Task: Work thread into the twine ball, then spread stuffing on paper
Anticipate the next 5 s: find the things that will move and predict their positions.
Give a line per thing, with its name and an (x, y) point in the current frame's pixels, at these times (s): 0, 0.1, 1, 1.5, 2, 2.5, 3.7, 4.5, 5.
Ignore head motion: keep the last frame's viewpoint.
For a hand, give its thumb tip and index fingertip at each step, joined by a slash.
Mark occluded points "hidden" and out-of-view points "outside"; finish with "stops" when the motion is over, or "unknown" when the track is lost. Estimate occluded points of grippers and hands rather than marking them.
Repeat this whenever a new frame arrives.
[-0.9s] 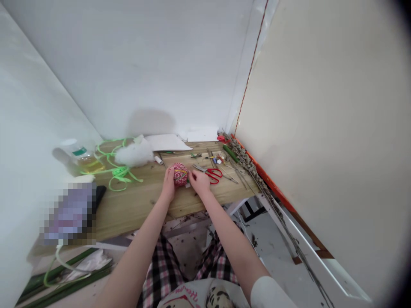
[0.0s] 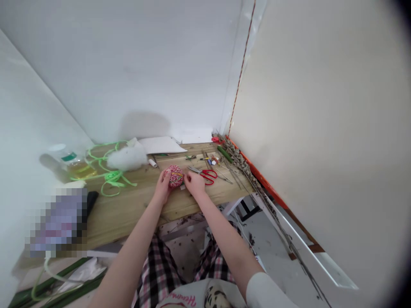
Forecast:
left hand: (171, 170)/(171, 169) (171, 170)/(171, 169) (166, 169)/(171, 168) (168, 168)/(175, 167) (168, 167)/(177, 167) (168, 169)/(174, 167) (167, 165)/(173, 162) (179, 173)/(172, 165) (176, 170)/(170, 165)

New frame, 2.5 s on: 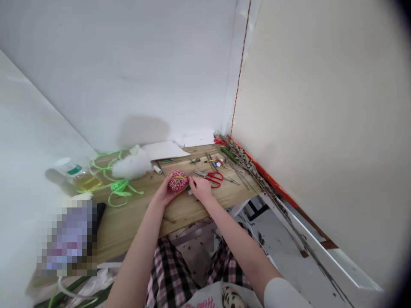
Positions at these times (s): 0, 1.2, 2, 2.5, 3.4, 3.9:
left hand: (174, 175)/(180, 173) (173, 171)/(178, 167) (185, 178)/(178, 170) (182, 176)/(176, 170) stops

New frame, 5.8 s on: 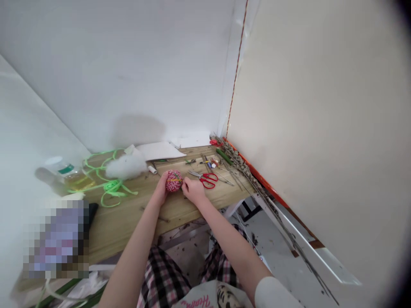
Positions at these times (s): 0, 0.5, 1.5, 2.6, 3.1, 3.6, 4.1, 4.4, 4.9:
left hand: (168, 171)/(174, 173) (170, 175)/(173, 171) (170, 172)/(173, 170) (167, 173)/(177, 172) (168, 172)/(171, 173) (182, 181)/(177, 171) (179, 178)/(176, 173) stops
right hand: (184, 184)/(184, 186) (184, 184)/(185, 186) (188, 176)/(191, 187) stops

